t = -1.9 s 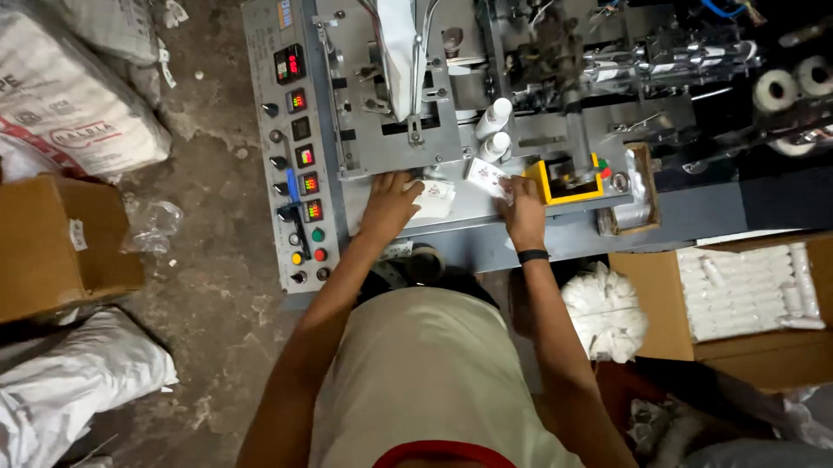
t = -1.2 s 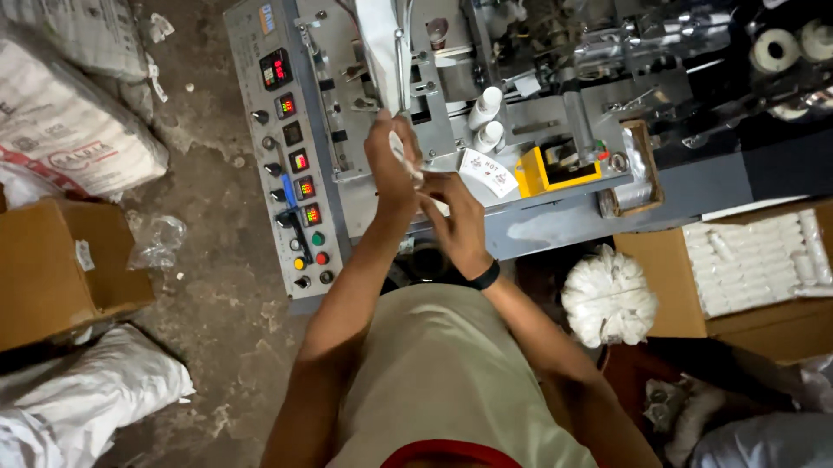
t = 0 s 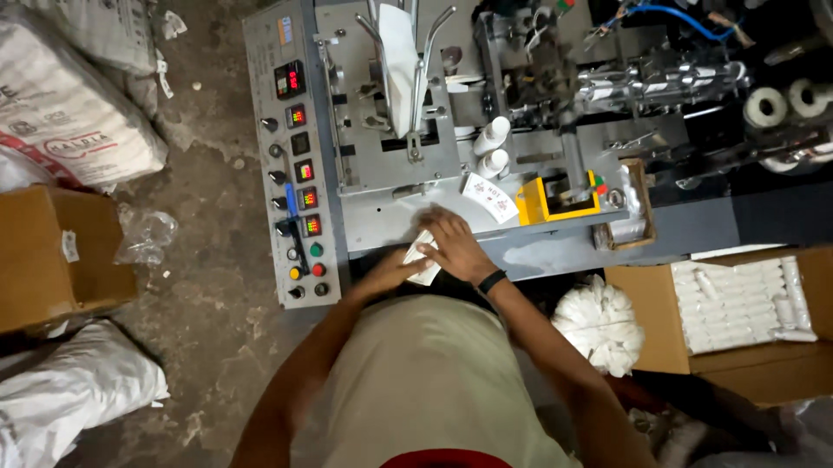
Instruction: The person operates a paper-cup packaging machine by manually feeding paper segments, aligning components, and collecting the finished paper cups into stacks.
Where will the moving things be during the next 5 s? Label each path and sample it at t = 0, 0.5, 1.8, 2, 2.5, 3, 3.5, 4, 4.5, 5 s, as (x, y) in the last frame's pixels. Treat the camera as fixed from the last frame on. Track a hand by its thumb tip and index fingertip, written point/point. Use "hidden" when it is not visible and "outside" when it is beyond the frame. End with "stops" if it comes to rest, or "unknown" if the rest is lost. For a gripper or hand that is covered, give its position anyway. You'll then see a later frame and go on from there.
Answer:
stack of paper cup blanks: (422, 257) (395, 204) (412, 218) (400, 218) (414, 216) (393, 210) (398, 213) outside (374, 57) (395, 41)
left hand: (429, 264)/(428, 263) (407, 215)/(402, 212) (417, 229)/(405, 196) (403, 199)/(401, 190) (399, 229)/(400, 200) (398, 226)/(383, 188) (399, 228)/(386, 200) (364, 186)/(340, 163) (377, 137)/(365, 125) (402, 121)/(386, 109)
right hand: (420, 248)/(421, 225) (388, 180)/(384, 157) (411, 246)/(412, 186) (416, 241)/(403, 200) (424, 230)/(421, 201) (402, 231)/(420, 178) (403, 229)/(403, 188) (432, 34)/(412, 3) (466, 193)/(479, 175) (489, 217)/(496, 199)

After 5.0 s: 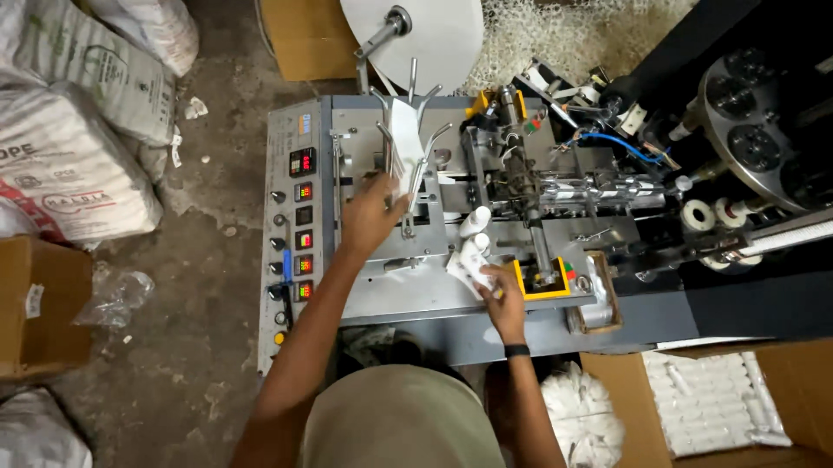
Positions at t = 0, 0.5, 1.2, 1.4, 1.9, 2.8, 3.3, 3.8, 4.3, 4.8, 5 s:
small bunch of paper cup blanks: (476, 266) (391, 249) (373, 252) (332, 255) (405, 282) (408, 290) (409, 284) (410, 283) stops
left hand: (406, 197)/(393, 186) (359, 215)/(387, 231) (326, 221)/(358, 233) (298, 237)/(329, 247) (398, 249)/(397, 286) (392, 299)/(396, 290) (397, 300)/(399, 278) (387, 225)/(402, 237) (377, 190)/(394, 232) (395, 300)/(403, 283) (394, 296)/(401, 267)
right hand: (477, 287)/(483, 271) (393, 297)/(389, 250) (388, 285)/(393, 257) (412, 302)/(403, 281) (374, 325)/(381, 312) (469, 275)/(474, 260) (472, 279)/(477, 268) (415, 297)/(416, 256) (419, 271)/(420, 262) (425, 292)/(431, 273) (463, 276)/(475, 265)

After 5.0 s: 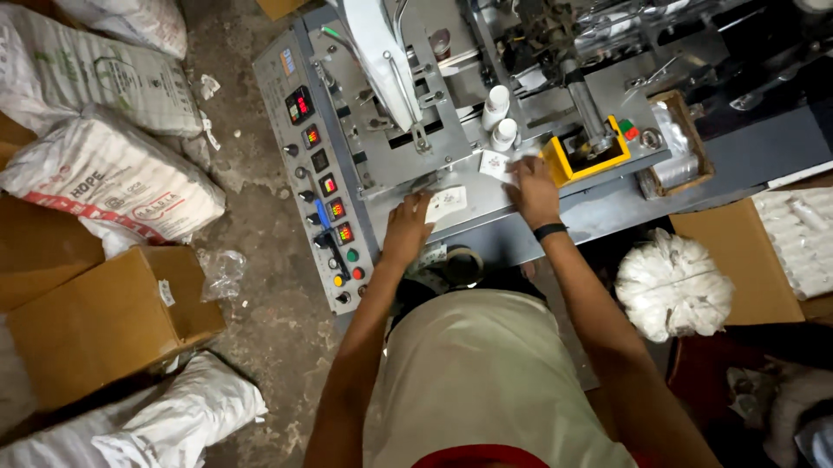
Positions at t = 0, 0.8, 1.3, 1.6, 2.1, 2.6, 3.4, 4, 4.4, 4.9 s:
stack of printed paper cup blanks: (500, 166) (389, 176) (352, 191) (391, 226) (422, 199) (440, 205) (443, 220) (422, 221) (411, 226) (428, 212)
left hand: (433, 227)/(431, 196) (332, 159)/(372, 156) (292, 170)/(365, 181) (355, 206)/(412, 214) (402, 173)/(422, 206) (431, 204)/(422, 194) (419, 241)/(422, 211) (428, 231)/(416, 212) (412, 222)/(409, 207) (424, 227)/(416, 211)
right hand: (501, 186)/(512, 169) (408, 229)/(386, 184) (387, 218)/(354, 192) (390, 237)/(411, 175) (420, 241)/(431, 228) (466, 213)/(450, 191) (456, 229)/(444, 205) (410, 225)/(408, 173) (410, 267)/(400, 219) (438, 221)/(435, 203)

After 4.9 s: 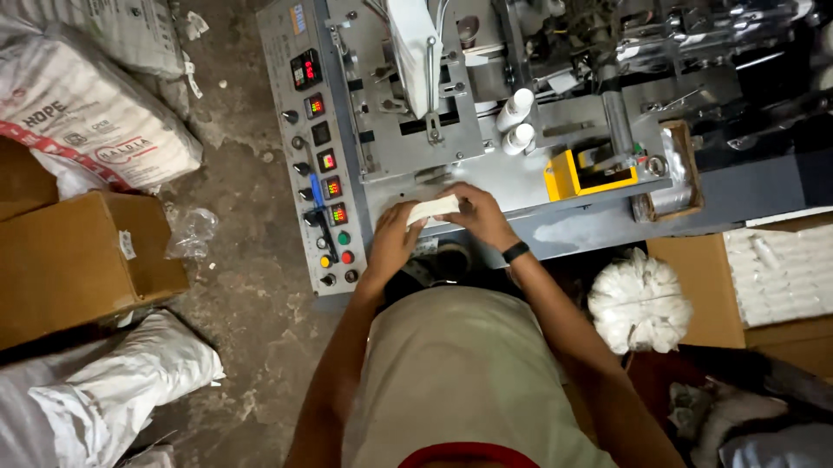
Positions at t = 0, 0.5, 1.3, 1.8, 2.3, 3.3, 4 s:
stack of printed paper cup blanks: (433, 209) (434, 190) (438, 185) (444, 205) (442, 208) (426, 208) (429, 208)
left hand: (423, 222)/(417, 204) (443, 193)/(411, 195) (414, 157)/(411, 172) (425, 183)/(416, 193) (426, 221)/(422, 200) (418, 213)/(416, 191) (424, 218)/(421, 199)
right hand: (440, 219)/(439, 199) (465, 151)/(439, 175) (460, 150)/(450, 173) (472, 181)/(460, 198) (451, 218)/(446, 198) (431, 224)/(426, 200) (431, 215)/(432, 197)

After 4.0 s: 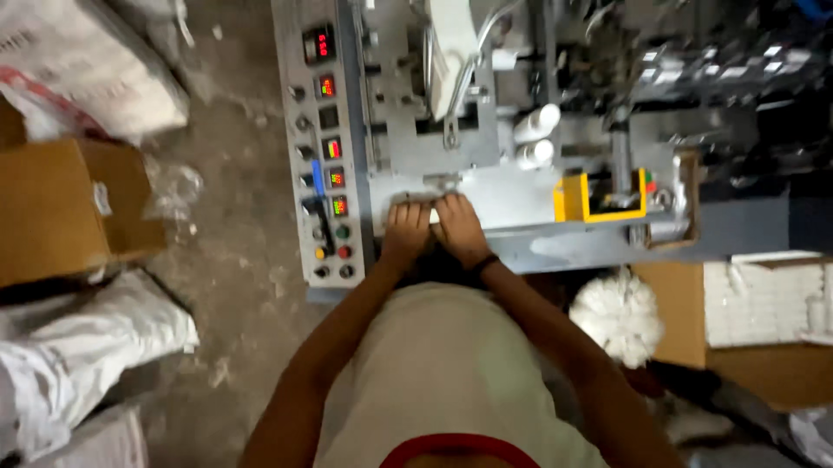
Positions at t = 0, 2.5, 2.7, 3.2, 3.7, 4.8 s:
long stack of white paper cups: hidden outside outside outside (809, 311) (608, 245)
left hand: (427, 224)/(425, 204) (486, 245)/(479, 223) (527, 253)/(531, 229) (742, 221)/(739, 195) (633, 259)/(664, 296) (548, 285)/(533, 278)
right hand: (435, 222)/(438, 205) outside outside outside (676, 317)/(679, 291) (652, 249)/(654, 234)

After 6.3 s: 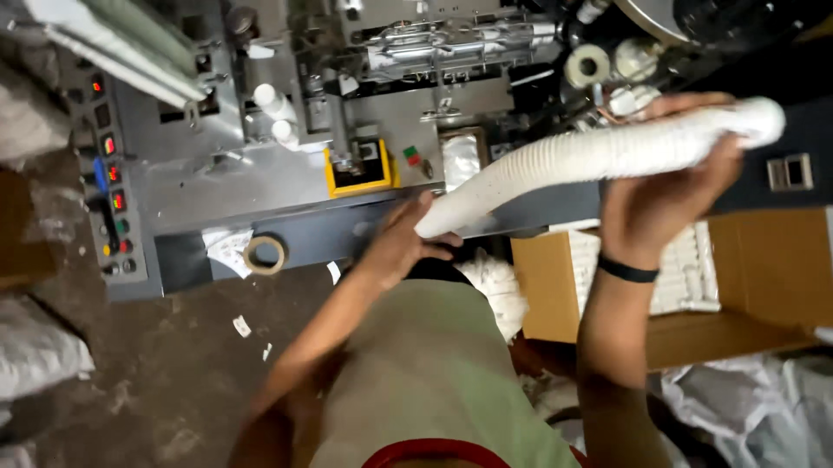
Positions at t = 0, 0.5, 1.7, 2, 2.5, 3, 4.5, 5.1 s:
long stack of white paper cups: (599, 153) (600, 149) (513, 134) (513, 134) (513, 134) hidden hidden hidden
loose paper cup blanks: (226, 248) (226, 248) (226, 248) (226, 248) (183, 289) (217, 215) hidden (308, 315)
single printed paper cup blank: (333, 272) (333, 272) (333, 272) (333, 272) (333, 272) (333, 272) (294, 227) (396, 298)
left hand: (420, 200)/(439, 202) (428, 203)/(463, 219) (349, 267)/(355, 267) (314, 306)/(309, 306) (258, 329)/(260, 332) (226, 306)/(230, 312) (255, 278)/(254, 277) (313, 339)/(312, 342)
right hand: (681, 157)/(664, 118) (490, 194)/(496, 182) (489, 210)/(498, 202) (434, 245)/(426, 248) (207, 299)/(194, 265) (210, 231)/(234, 210) (287, 258)/(283, 242) (308, 310)/(309, 300)

